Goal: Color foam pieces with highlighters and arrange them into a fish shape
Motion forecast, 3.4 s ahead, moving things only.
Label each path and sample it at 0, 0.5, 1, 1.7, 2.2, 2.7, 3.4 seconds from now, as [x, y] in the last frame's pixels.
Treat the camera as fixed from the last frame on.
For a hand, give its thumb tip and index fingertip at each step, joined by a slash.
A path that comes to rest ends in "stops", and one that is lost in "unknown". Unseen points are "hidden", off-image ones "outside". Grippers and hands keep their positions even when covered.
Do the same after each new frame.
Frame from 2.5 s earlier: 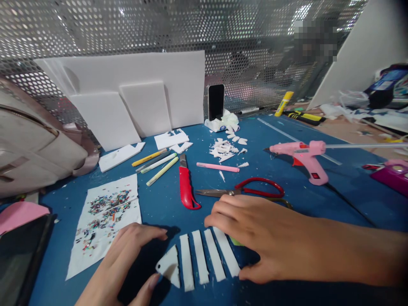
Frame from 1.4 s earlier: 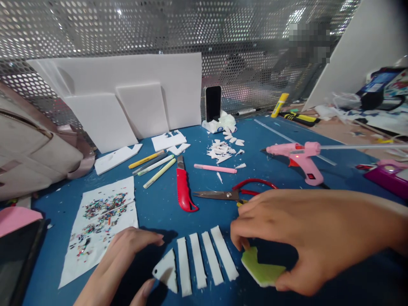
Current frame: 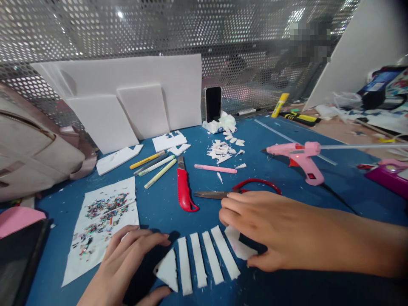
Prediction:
left hand: [172, 285]/[167, 242] [165, 272]/[165, 244] [159, 274]/[164, 245] [154, 270]/[165, 245] [205, 210]/[205, 199] [217, 195]/[217, 184] [213, 197]/[206, 190]
right hand: [252, 262]/[229, 228] [248, 257]/[228, 227] [226, 189]/[224, 186] [226, 187]/[230, 194] [226, 195]/[220, 185] unknown

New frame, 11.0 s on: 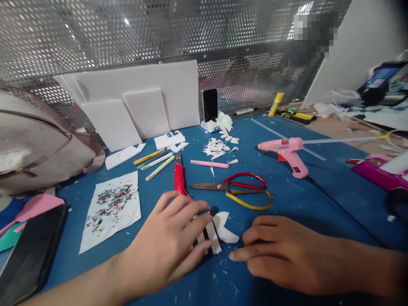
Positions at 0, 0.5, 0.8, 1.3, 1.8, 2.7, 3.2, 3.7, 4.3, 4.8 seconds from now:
left hand: [210, 238]/[216, 221] [218, 212]/[225, 219] [218, 212]/[225, 221] [199, 201]/[207, 200] [161, 253]/[167, 222] [182, 264]/[179, 208] [184, 241]/[189, 217] [173, 233]/[179, 239] [209, 247]/[218, 224] [170, 219]/[185, 218]
right hand: [256, 266]/[251, 270] [256, 259]/[245, 262] [259, 257]/[248, 260] [259, 264]/[251, 272] [241, 254]/[236, 267] [224, 226]/[221, 231] [225, 213]/[222, 216] [231, 218]/[228, 222] [213, 217]/[214, 220] [229, 208]/[221, 216]

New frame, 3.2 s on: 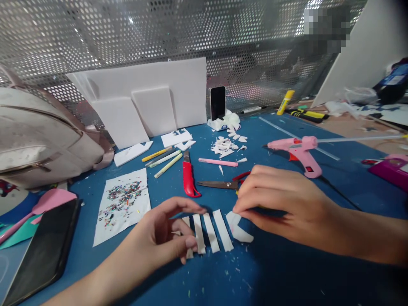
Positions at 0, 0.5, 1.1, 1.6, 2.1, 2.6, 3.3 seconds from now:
left hand: [202, 238]/[204, 214] [189, 230]/[194, 235] [228, 244]/[233, 222] [185, 215]/[200, 215] [167, 229]/[165, 238] [162, 228]/[172, 232] [163, 227]/[173, 230]
right hand: [242, 210]/[239, 213] [247, 216]/[244, 220] [229, 214]/[230, 218] [243, 207]/[235, 214] [236, 217]/[239, 223] [245, 210]/[238, 221] [250, 206]/[238, 223]

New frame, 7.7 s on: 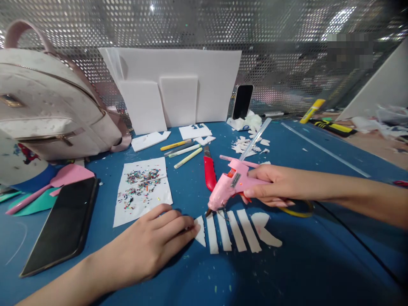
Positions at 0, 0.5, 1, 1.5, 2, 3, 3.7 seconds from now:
pink hot glue gun: [234, 183] [229, 189] stops
right hand: [243, 197]/[250, 202] [237, 202]/[245, 208] [237, 203]/[247, 208] [237, 205]/[247, 210] [237, 204]/[246, 211] [238, 204]/[241, 207] [239, 207]/[237, 208]

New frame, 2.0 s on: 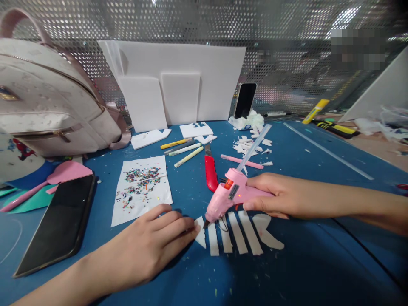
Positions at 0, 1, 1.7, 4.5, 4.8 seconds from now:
pink hot glue gun: [231, 190] [232, 189] [231, 190] [337, 168] [337, 168]
right hand: [239, 206]/[248, 212] [241, 206]/[242, 209] [241, 209]/[239, 209] unknown

